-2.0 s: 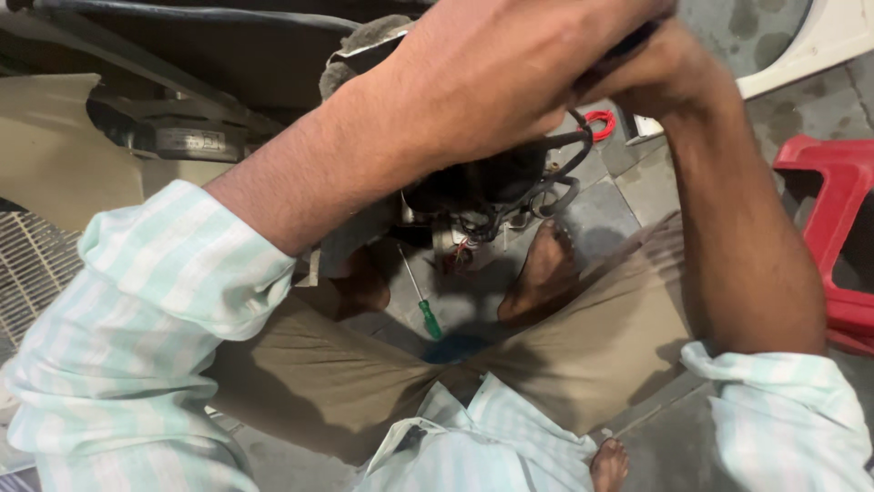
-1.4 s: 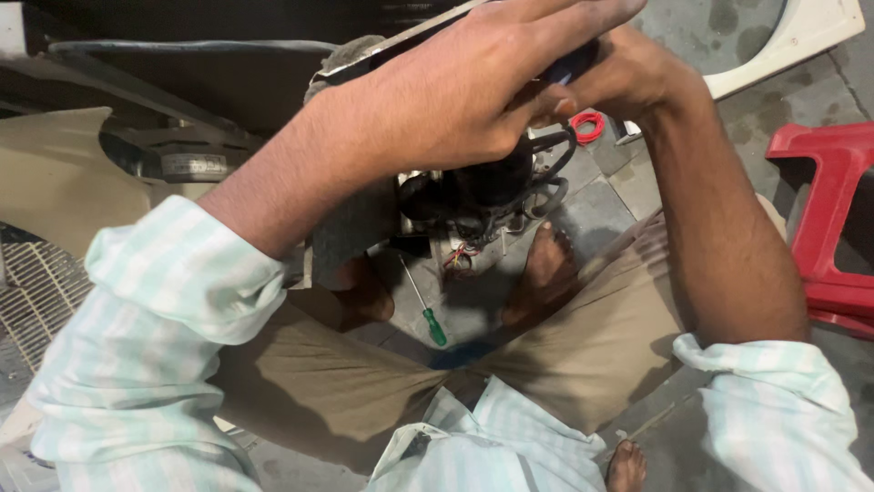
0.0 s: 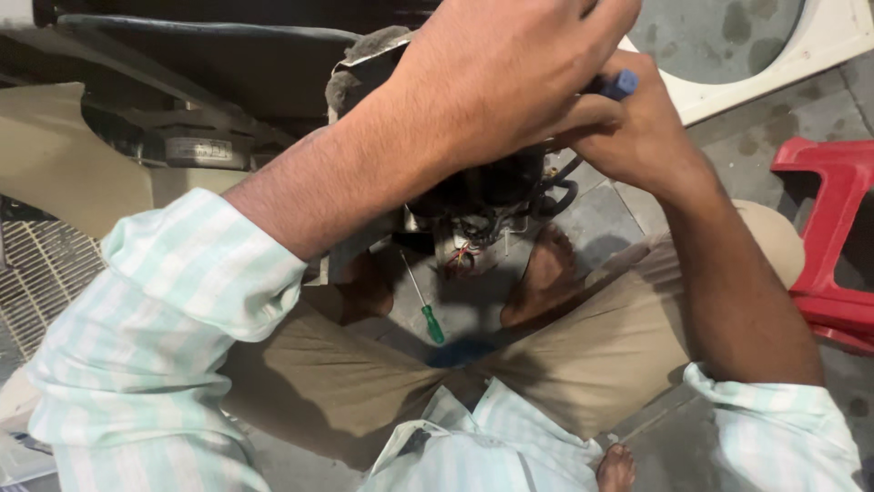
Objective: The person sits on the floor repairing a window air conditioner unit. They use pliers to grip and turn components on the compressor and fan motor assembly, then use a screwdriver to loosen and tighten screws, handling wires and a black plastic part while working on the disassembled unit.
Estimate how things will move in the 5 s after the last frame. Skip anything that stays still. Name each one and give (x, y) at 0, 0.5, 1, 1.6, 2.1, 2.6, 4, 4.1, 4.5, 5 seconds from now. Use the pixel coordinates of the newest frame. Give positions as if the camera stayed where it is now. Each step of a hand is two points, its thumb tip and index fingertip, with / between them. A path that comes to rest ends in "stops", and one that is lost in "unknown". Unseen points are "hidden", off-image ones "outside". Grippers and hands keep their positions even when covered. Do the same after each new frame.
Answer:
blue-handled pliers: (608, 86) hidden hidden (587, 95) hidden hidden (582, 81) (579, 82) (597, 60) (615, 78)
right hand: (536, 132)/(546, 93) (509, 111)/(532, 61) (532, 118)/(549, 64) (549, 120)/(556, 64) (548, 96)/(541, 47) (512, 110)/(547, 41) (527, 111)/(545, 57) (522, 122)/(552, 42) (540, 86)/(552, 68) (577, 65)/(576, 48)

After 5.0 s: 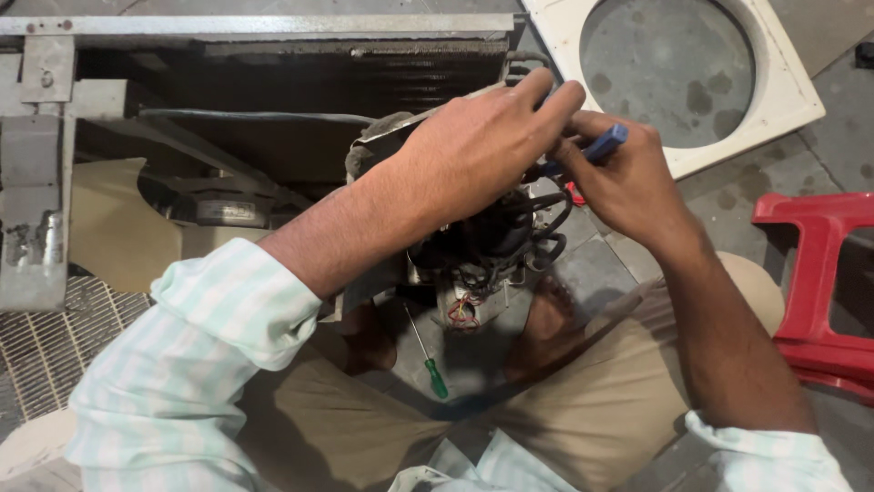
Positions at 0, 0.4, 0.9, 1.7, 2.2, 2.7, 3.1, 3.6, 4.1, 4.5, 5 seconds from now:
blue-handled pliers: (584, 152) (575, 159) (572, 164) (559, 148) (559, 142) (563, 111) (557, 173) (579, 121) (561, 166) (573, 145) (547, 168)
left hand: (527, 150)/(559, 99) (532, 142)/(562, 94) (537, 139)/(561, 94) (580, 172)/(570, 80) (589, 161)/(532, 108) (572, 135)/(541, 97) (578, 189)/(554, 94) (577, 150)/(562, 103) (587, 193)/(562, 119) (586, 163)/(548, 128) (572, 189)/(598, 103)
right hand: (553, 141)/(551, 128) (540, 147)/(550, 143) (537, 149)/(558, 146) (506, 174)/(528, 108) (507, 168)/(514, 122) (500, 167)/(549, 109) (523, 204)/(527, 121) (499, 174)/(557, 108) (523, 205)/(526, 131) (530, 193)/(527, 164) (515, 191)/(540, 107)

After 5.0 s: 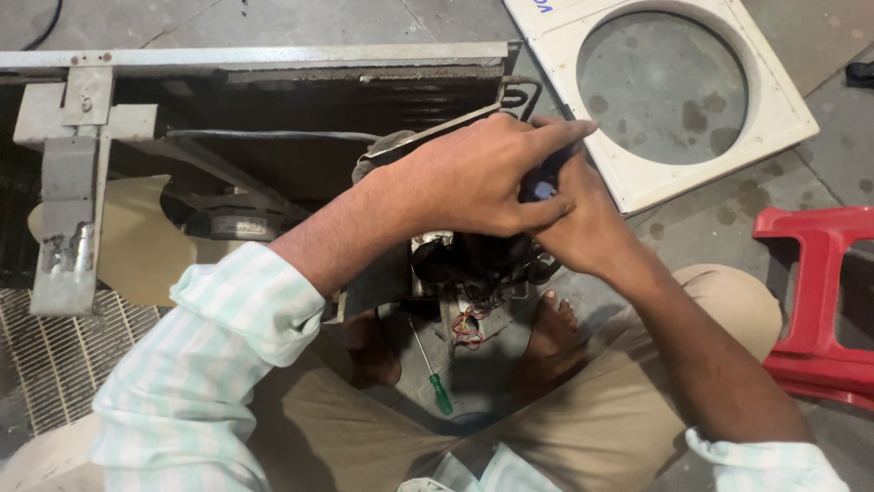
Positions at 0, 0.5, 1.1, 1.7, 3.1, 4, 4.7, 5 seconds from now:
blue-handled pliers: (542, 183) (563, 175) (543, 184) (560, 164) (563, 168) (572, 154) (568, 174) (559, 155)
left hand: (564, 202)/(586, 123) (578, 196)/(532, 145) (569, 199)/(585, 118) (581, 187)/(530, 138) (574, 174)/(554, 140) (578, 179)/(543, 134) (577, 192)/(547, 141) (566, 180)/(550, 126)
right hand: (513, 206)/(535, 127) (529, 201)/(510, 181) (506, 199)/(515, 157) (516, 201)/(516, 182) (493, 188)/(565, 131) (501, 197)/(539, 146) (503, 206)/(525, 146) (494, 191)/(533, 139)

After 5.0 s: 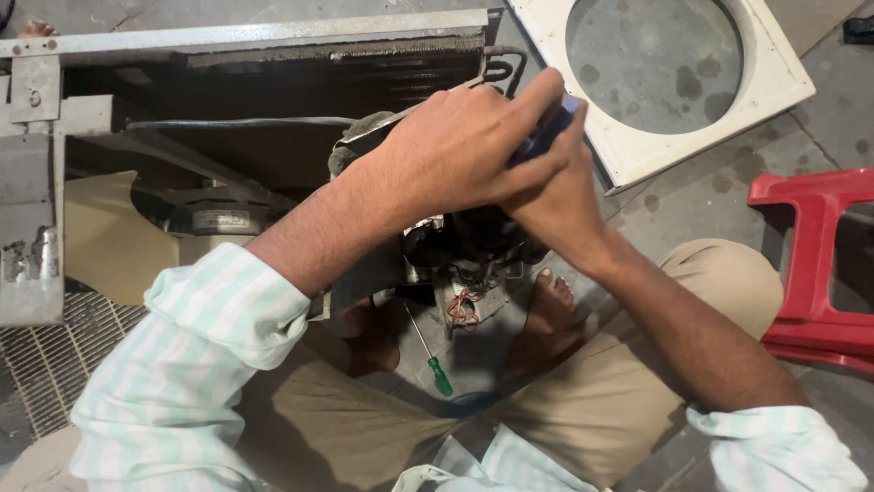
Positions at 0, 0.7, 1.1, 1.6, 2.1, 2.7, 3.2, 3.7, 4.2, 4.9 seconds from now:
blue-handled pliers: (549, 128) (566, 157) (605, 141) (598, 140) (581, 153) (578, 157) (578, 160) (579, 159) (583, 159) (597, 156)
left hand: (558, 155)/(539, 98) (541, 130)/(549, 94) (571, 102)/(563, 60) (579, 98)/(566, 50) (584, 112)/(575, 59) (585, 115)/(570, 64) (576, 117)/(564, 72) (574, 116)/(561, 72) (573, 117)/(564, 69) (570, 129)/(557, 66)
right hand: (483, 170)/(522, 113) (528, 162)/(532, 130) (527, 163)/(533, 160) (503, 189)/(500, 177) unknown

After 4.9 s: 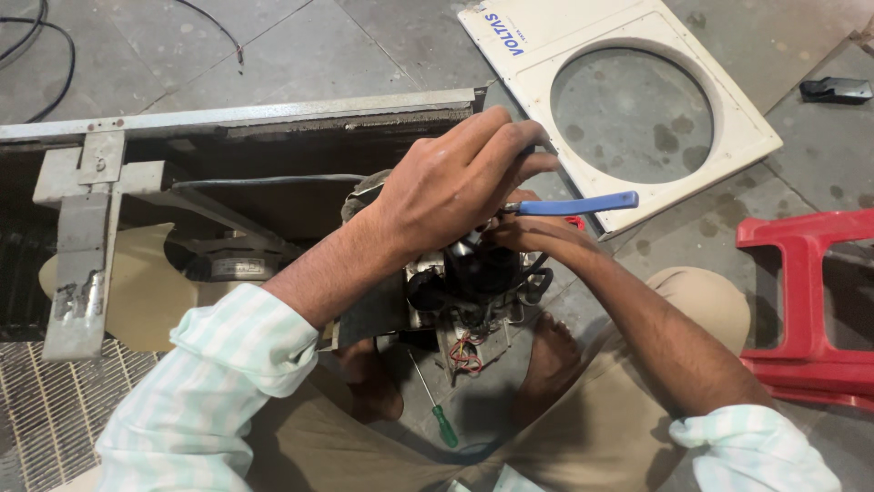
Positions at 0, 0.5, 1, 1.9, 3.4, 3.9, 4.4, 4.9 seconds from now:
blue-handled pliers: (557, 204) (556, 205) (557, 203) (551, 230) (602, 320) stops
left hand: (545, 183)/(529, 134) (546, 181)/(532, 134) (546, 168)/(531, 131) (551, 210)/(556, 184) (526, 355)/(543, 347) (487, 315)/(510, 311) (493, 318)/(514, 315) (498, 316)/(513, 317)
right hand: (484, 226)/(485, 219) (489, 229)/(486, 222) (492, 207)/(499, 197) (513, 246)/(513, 221) (559, 249)/(557, 214) (512, 260)/(492, 215) (510, 267)/(485, 230) (513, 253)/(492, 233)

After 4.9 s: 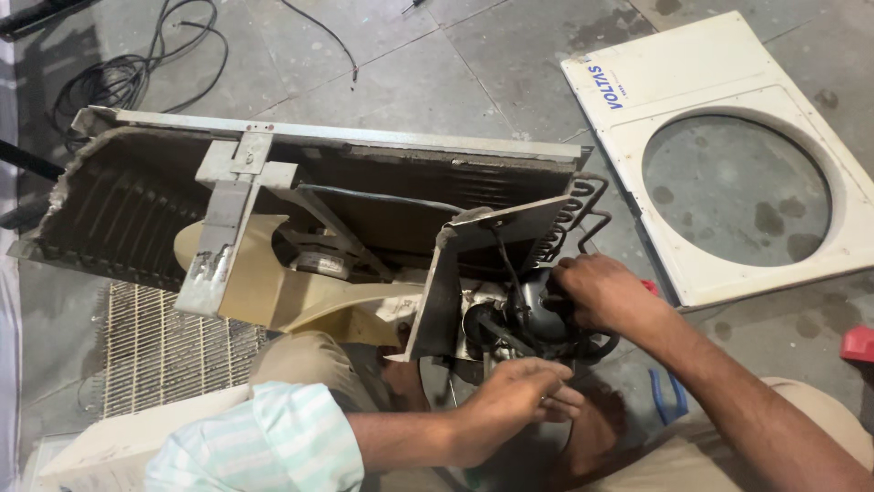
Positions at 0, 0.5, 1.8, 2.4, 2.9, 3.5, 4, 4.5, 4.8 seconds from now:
left hand: (557, 371)/(570, 376) (559, 383)/(567, 384) (570, 401)/(579, 409) (575, 424)/(585, 425) (568, 417)/(575, 414) (573, 422)/(582, 421) (573, 427)/(580, 431) (575, 431)/(577, 435) (577, 438)/(578, 440)
right hand: (580, 310)/(563, 284) (572, 299)/(560, 285) (577, 303)/(550, 271) (549, 259)/(575, 263) (544, 270)/(576, 278) (553, 264)/(570, 272) stops

